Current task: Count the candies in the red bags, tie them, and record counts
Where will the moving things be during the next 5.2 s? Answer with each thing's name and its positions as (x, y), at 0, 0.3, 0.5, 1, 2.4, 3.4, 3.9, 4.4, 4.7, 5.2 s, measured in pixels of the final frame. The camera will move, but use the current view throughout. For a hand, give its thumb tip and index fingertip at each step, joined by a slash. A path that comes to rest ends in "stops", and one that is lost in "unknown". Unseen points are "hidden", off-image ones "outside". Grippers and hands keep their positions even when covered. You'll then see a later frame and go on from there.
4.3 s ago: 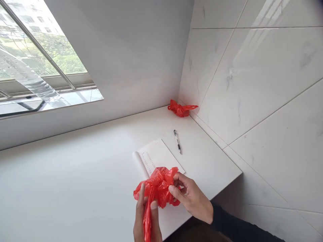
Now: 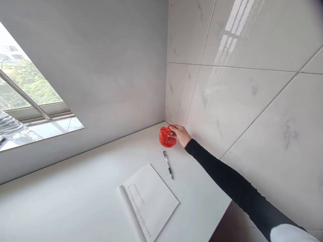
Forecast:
red plastic candy bag: (167, 137) (161, 220) outside outside outside outside outside outside outside outside
right hand: (169, 126)/(168, 127) (175, 187)/(174, 191) (177, 212)/(176, 216) (185, 215)/(184, 221) outside outside/(169, 231) outside outside outside outside

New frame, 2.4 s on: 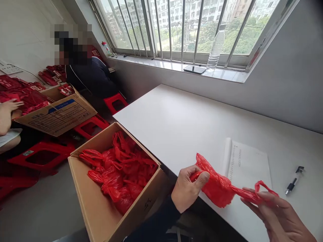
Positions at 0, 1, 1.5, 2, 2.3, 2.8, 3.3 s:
red plastic candy bag: (217, 186) (218, 172) (220, 171) (219, 169) (222, 170) stops
left hand: (208, 171)/(205, 182) (206, 160)/(202, 167) (211, 158)/(205, 164) (204, 159)/(199, 158) (214, 163)/(208, 151) (208, 160)/(211, 157) (207, 157)/(208, 156)
right hand: (259, 203)/(257, 194) (273, 189)/(269, 181) (234, 189)/(237, 185) (234, 179)/(229, 171) (236, 180)/(233, 170) (246, 178)/(241, 176) (253, 179)/(249, 181)

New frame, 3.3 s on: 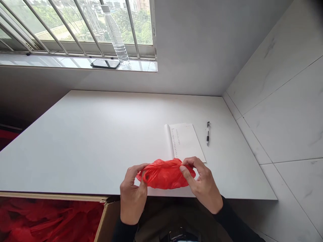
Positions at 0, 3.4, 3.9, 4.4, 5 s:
red plastic candy bag: (165, 175) hidden hidden (155, 207) (148, 216)
small knotted red candy bag: hidden outside outside outside (146, 153)
left hand: (147, 171)/(148, 167) outside unknown

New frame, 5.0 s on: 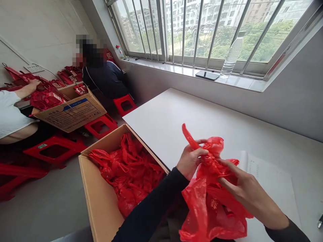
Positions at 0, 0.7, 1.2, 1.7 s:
red plastic candy bag: (215, 208) (224, 187) (219, 166) (234, 159)
small knotted red candy bag: (209, 155) (231, 137) stops
small knotted red candy bag: hidden (127, 147) (162, 139) (208, 128)
plump knotted red candy bag: hidden (110, 163) (148, 143) (192, 119)
left hand: (206, 147)/(204, 141) (131, 141)/(126, 141) unknown
right hand: (220, 174)/(218, 160) (240, 164)/(238, 161) (240, 142)/(235, 142) (271, 150)/(266, 142)

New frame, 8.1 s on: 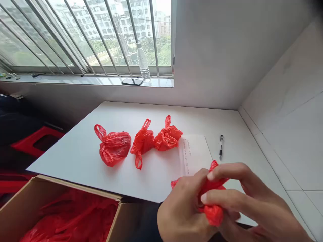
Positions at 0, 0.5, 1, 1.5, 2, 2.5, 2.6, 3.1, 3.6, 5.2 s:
red plastic candy bag: (209, 198) (193, 177) (188, 178) (192, 179) (182, 179) (185, 194) (183, 193) (181, 187) (179, 179) (183, 174)
left hand: (230, 216)/(226, 192) (193, 160)/(198, 159) (192, 179)/(197, 172) (182, 173)/(193, 164) (159, 180)/(163, 173) (157, 180)/(175, 183) (157, 179)/(173, 181) (158, 176)/(168, 181) (162, 171)/(165, 188) unknown

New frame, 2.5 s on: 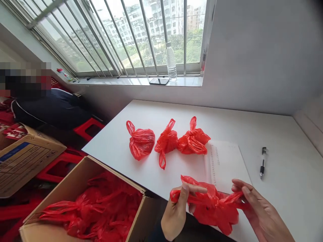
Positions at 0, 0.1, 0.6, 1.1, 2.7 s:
red plastic candy bag: (215, 206) (212, 204) (209, 197) (209, 188) (214, 183)
left hand: (184, 183)/(202, 191) (184, 182)/(201, 188) (185, 180)/(195, 186) (189, 174)/(191, 193) unknown
right hand: (242, 188)/(232, 182) (236, 188)/(226, 180) (225, 187)/(221, 193) (238, 171)/(235, 188) (248, 176)/(237, 184)

